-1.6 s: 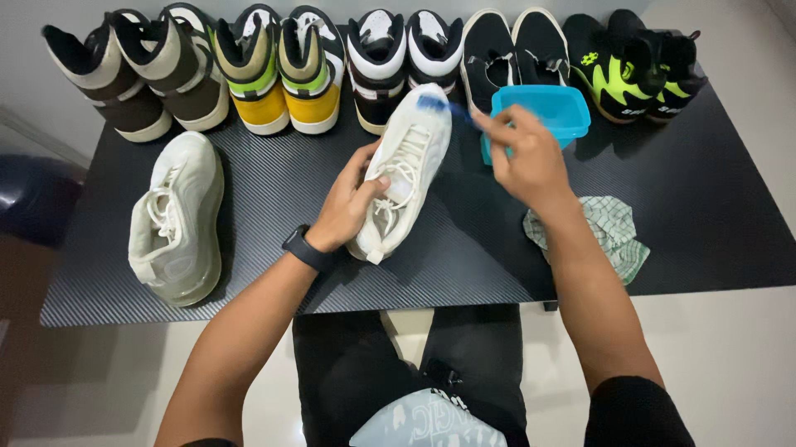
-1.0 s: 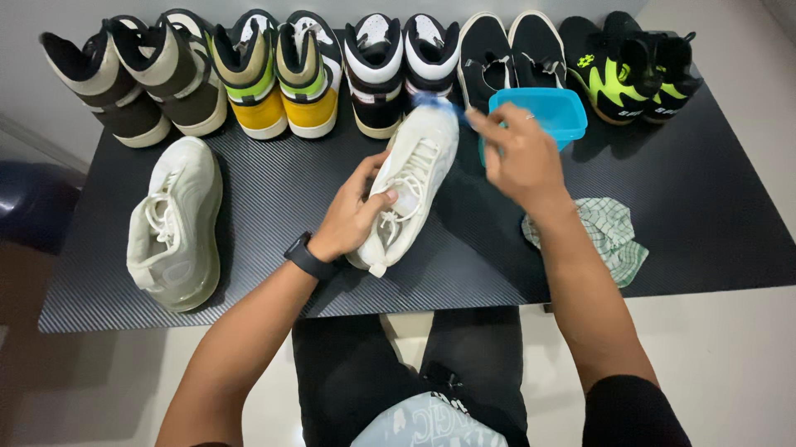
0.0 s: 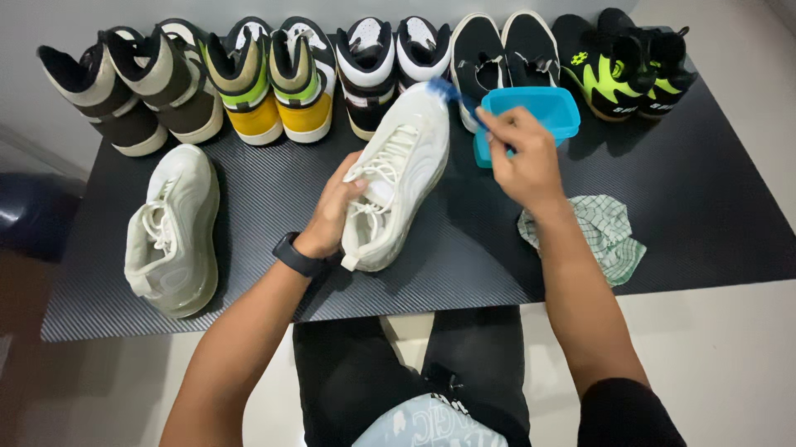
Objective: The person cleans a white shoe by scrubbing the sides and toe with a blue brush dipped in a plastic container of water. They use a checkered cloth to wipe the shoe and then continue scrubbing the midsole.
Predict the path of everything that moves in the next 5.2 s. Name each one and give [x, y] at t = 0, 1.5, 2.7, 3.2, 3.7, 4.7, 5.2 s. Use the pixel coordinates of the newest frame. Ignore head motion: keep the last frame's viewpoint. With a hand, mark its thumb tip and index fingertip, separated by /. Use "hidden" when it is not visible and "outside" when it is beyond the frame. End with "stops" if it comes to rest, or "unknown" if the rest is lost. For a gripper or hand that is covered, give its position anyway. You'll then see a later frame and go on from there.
white sneaker: [397, 176] [403, 191] [397, 183] [401, 188] [395, 184] [390, 181] [381, 170]
blue toothbrush: [468, 104] [458, 122] [471, 112] [450, 132] [474, 104] [478, 106] [469, 107]
left hand: [367, 185]/[382, 149] [388, 198]/[389, 155] [378, 189]/[384, 148] [383, 193]/[386, 154] [356, 188]/[383, 153] [353, 152]/[366, 171] [341, 133]/[363, 151]
right hand: [495, 129]/[479, 109] [495, 144]/[468, 131] [502, 141]/[481, 120] [480, 148]/[460, 136] [497, 134]/[486, 115] [503, 132]/[492, 112] [497, 133]/[482, 113]

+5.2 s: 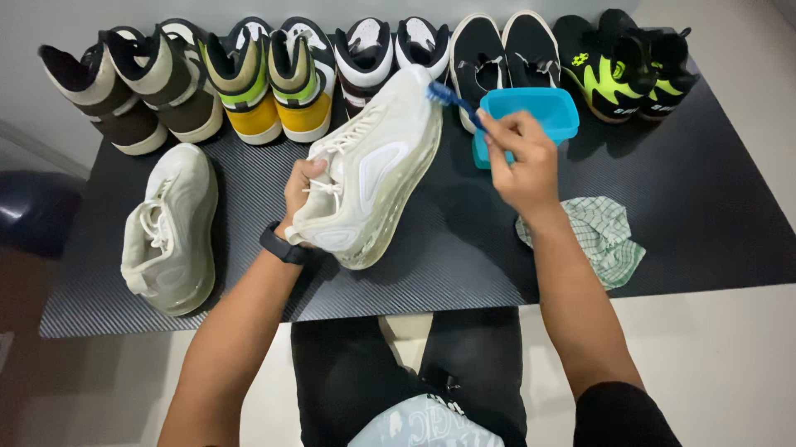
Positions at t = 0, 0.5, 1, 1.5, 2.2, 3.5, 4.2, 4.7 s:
blue toothbrush: [466, 108] [463, 120] [446, 127] [437, 141] [450, 121] [432, 133] [453, 115] [436, 136]
left hand: [337, 133]/[359, 152] [356, 181]/[372, 151] [360, 184]/[374, 148] [340, 151]/[367, 161] [339, 149]/[368, 159] [343, 155]/[374, 165] [337, 148]/[368, 153] [324, 139]/[360, 142]
right hand: [495, 135]/[479, 114] [494, 143]/[476, 124] [478, 150]/[458, 134] [467, 154]/[451, 142] [486, 139]/[466, 123] [466, 154]/[446, 139] [478, 140]/[466, 122] [465, 153]/[450, 141]

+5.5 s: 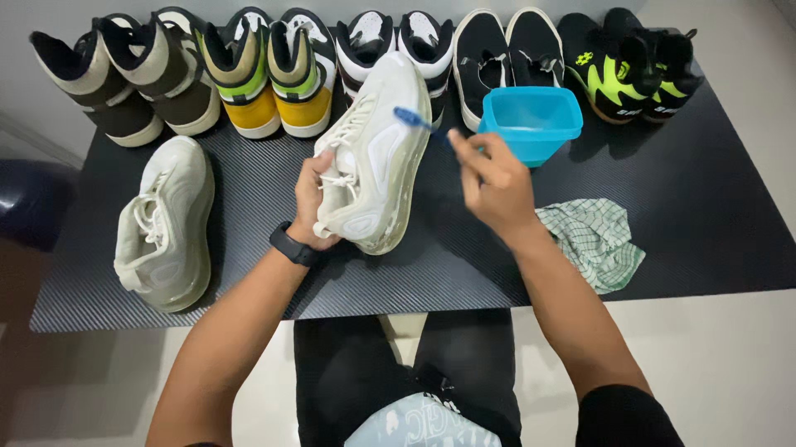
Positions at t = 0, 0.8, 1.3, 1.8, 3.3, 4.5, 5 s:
blue toothbrush: [435, 130] [437, 130] [413, 175] [419, 156] [409, 190] [426, 152] [423, 159]
right hand: [470, 154]/[450, 136] [474, 153]/[452, 136] [441, 179]/[427, 166] [446, 173]/[432, 159] [436, 192]/[421, 187] [450, 167]/[438, 153] [450, 175]/[438, 161]

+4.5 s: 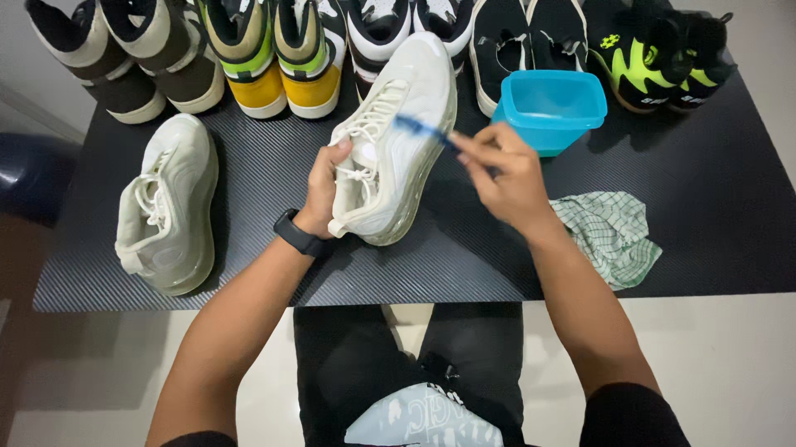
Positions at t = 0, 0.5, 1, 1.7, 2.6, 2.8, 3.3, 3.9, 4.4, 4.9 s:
white sneaker: [394, 140] [389, 137] [386, 137] [382, 144] [393, 149] [394, 153] [398, 147] [399, 144] [405, 150] [408, 161]
blue toothbrush: [439, 137] [436, 144] [436, 133] [455, 118] [420, 201] [436, 170] [432, 164] [464, 104] [470, 97] [452, 123]
left hand: [348, 132]/[377, 140] [342, 122]/[373, 132] [333, 120]/[370, 123] [334, 126]/[369, 125] [347, 138]/[377, 142] [350, 143]/[378, 147] [356, 138]/[383, 143] [373, 164]/[378, 130] [379, 173]/[386, 135] [386, 178]/[394, 145]
right hand: [464, 154]/[452, 138] [463, 161]/[452, 147] [473, 157]/[452, 138] [487, 142]/[469, 122] [447, 188]/[430, 190] [466, 166]/[451, 162] [460, 165]/[443, 155] [501, 132]/[487, 116] [492, 136]/[483, 113] [486, 145]/[465, 126]

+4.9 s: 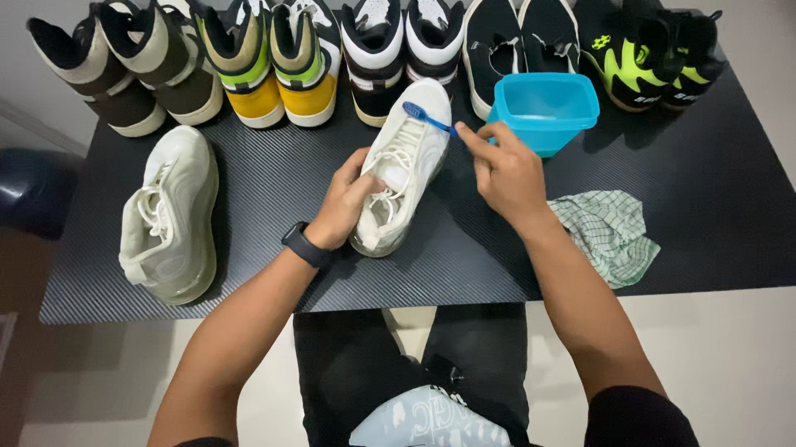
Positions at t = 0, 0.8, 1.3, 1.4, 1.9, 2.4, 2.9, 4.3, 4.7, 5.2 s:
white sneaker: [403, 168] [403, 163] [395, 159] [390, 156] [370, 146] [367, 142] [365, 142] [367, 138] [372, 143] [383, 156]
blue toothbrush: [445, 128] [468, 107] [460, 107] [468, 95] [461, 102] [431, 162] [417, 174] [412, 213] [412, 195] [408, 204]
left hand: [382, 185]/[389, 152] [373, 183]/[384, 154] [353, 151]/[376, 157] [349, 144]/[374, 149] [328, 140]/[361, 143] [322, 140]/[355, 140] [319, 134]/[354, 137] [317, 142]/[347, 137] [328, 146]/[360, 142] [338, 143]/[369, 148]
right hand: [480, 149]/[458, 131] [491, 140]/[480, 116] [487, 139]/[475, 116] [494, 135]/[482, 110] [490, 134]/[478, 115] [467, 168]/[448, 161] [452, 177]/[429, 168] [450, 200]/[423, 194] [454, 180]/[422, 177] [443, 189]/[421, 190]

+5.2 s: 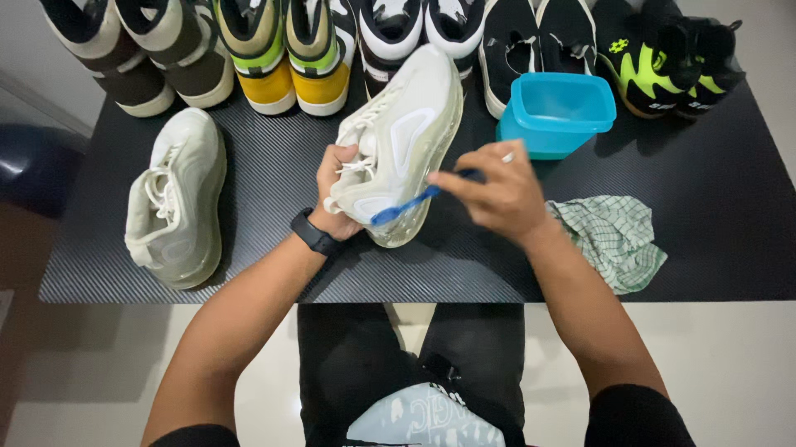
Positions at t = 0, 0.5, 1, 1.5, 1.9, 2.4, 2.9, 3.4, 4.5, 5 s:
blue toothbrush: [420, 197] [411, 204] [406, 206] [404, 201] [423, 175] [424, 185] [420, 202] [445, 168] [416, 195] [435, 175]
left hand: [354, 131]/[385, 138] [354, 132]/[384, 141] [360, 139]/[391, 149] [367, 142]/[398, 154] [369, 140]/[402, 146] [369, 143]/[400, 149] [362, 136]/[389, 146] [365, 139]/[392, 145] [367, 143]/[397, 151] [362, 133]/[392, 140]
right hand: [457, 184]/[435, 184] [453, 181]/[423, 185] [449, 184]/[420, 187] [455, 182]/[421, 180] [473, 161]/[442, 157] [470, 167]/[434, 166] [464, 177]/[434, 182] [483, 160]/[462, 149] [468, 176]/[434, 174] [486, 158]/[453, 158]

